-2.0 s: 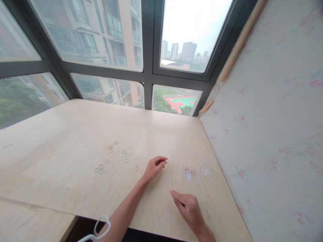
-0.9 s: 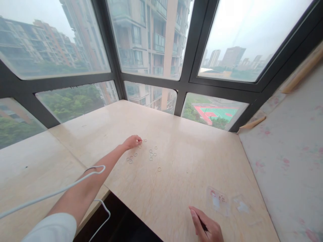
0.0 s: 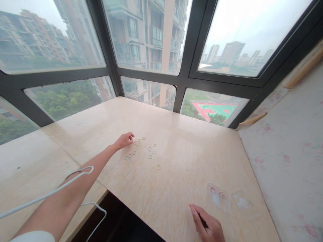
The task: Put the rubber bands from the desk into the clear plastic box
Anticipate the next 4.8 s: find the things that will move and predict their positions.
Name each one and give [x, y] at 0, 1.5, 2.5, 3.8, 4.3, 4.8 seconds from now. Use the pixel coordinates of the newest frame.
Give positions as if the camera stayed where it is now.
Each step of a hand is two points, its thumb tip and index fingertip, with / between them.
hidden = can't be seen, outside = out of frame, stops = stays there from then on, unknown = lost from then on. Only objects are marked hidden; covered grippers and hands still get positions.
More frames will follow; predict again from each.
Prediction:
red rubber band: [135, 143] [171, 144] [217, 182] hidden hidden hidden
red rubber band: [144, 138] [144, 138] [144, 138] [144, 138] [146, 137] [150, 141]
left hand: [132, 141]/[134, 139] [168, 144]/[165, 144] [211, 178]/[212, 180] [189, 174]/[191, 171] [188, 172]/[186, 169] [186, 169]/[187, 170]
right hand: [194, 212]/[189, 209] [194, 212]/[188, 210] [195, 212]/[189, 215] [146, 137]/[144, 137] [144, 136]/[147, 138] [151, 142]/[151, 143]

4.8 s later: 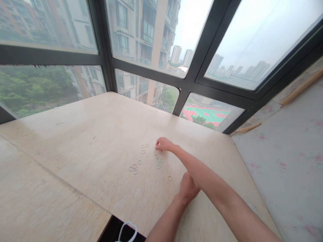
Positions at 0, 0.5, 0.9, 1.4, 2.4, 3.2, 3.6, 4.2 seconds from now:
red rubber band: [156, 148] [190, 162] [213, 180] [242, 202] hidden hidden hidden hidden
yellow rubber band: [170, 177] [170, 177] [170, 177] [170, 177] [170, 177] [170, 177] [169, 178] [182, 184]
left hand: [202, 179]/[202, 180] [199, 178]/[201, 181] [202, 177]/[202, 178] [203, 176]/[201, 177] [203, 178]/[203, 179] [171, 181]/[172, 178] [172, 179]/[170, 183] [184, 185]/[184, 186]
right hand: [157, 149]/[157, 149] [189, 162]/[190, 160] [249, 193]/[247, 197] [244, 198]/[241, 201] [245, 231]/[237, 230] [245, 232]/[237, 230] [243, 231]/[236, 229] [246, 232]/[238, 232]

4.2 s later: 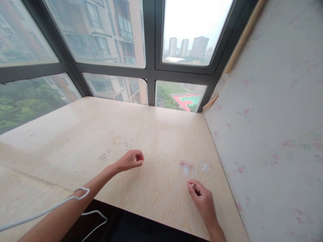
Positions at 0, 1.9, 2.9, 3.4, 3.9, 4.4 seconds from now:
yellow rubber band: [131, 140] [131, 140] [143, 148] [178, 159] [183, 169] hidden
left hand: [141, 161]/[141, 162] [155, 166]/[155, 167] [154, 163]/[157, 163] stops
right hand: [188, 185]/[187, 187] [130, 152]/[129, 150] [143, 149]/[142, 150] [175, 158]/[178, 160] [185, 169]/[185, 173] [183, 187]/[183, 189]

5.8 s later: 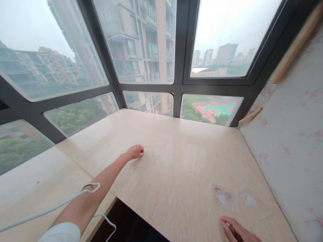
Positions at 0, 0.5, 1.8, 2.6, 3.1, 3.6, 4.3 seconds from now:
yellow rubber band: [143, 154] [154, 153] hidden hidden hidden hidden hidden
yellow rubber band: [147, 146] [147, 146] [147, 146] [147, 146] [147, 147] [153, 151] [210, 185]
left hand: [141, 154]/[142, 156] [154, 153]/[154, 154] [202, 180]/[205, 182] unknown

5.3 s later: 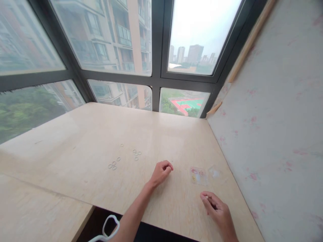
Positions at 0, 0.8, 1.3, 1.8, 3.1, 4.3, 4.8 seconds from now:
yellow rubber band: [122, 145] [122, 145] [121, 146] [123, 149] [194, 174] hidden hidden
left hand: [168, 169]/[171, 171] [118, 146]/[119, 147] [120, 148]/[122, 148] [121, 149]/[121, 151] [192, 174]/[195, 173] [168, 175]/[171, 176] [165, 173]/[165, 171]

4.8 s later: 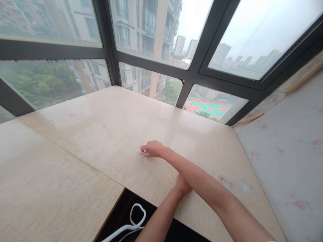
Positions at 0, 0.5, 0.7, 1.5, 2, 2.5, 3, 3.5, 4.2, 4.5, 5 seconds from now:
green rubber band: [142, 151] [153, 153] [167, 152] [227, 175] [233, 177] hidden hidden hidden hidden hidden hidden
green rubber band: [138, 153] [138, 153] [138, 153] [138, 153] [138, 153] [138, 153] [138, 153] [138, 153] [139, 154] [139, 155] [148, 155]
left hand: [199, 174]/[198, 171] [196, 176]/[196, 179] [197, 175]/[200, 178] [200, 172]/[201, 174] [200, 171]/[201, 174] [202, 172]/[202, 175] [201, 172]/[201, 175] [192, 171]/[193, 172] [138, 155]/[139, 154] [139, 154]/[139, 157] [150, 155]/[148, 157]
right hand: [145, 153]/[144, 154] [156, 156]/[154, 156] [168, 154]/[168, 153] [229, 177]/[229, 178] [237, 178]/[234, 179] [236, 189]/[228, 189] [223, 198]/[214, 198] [225, 200]/[225, 211] [221, 202]/[214, 200] stops

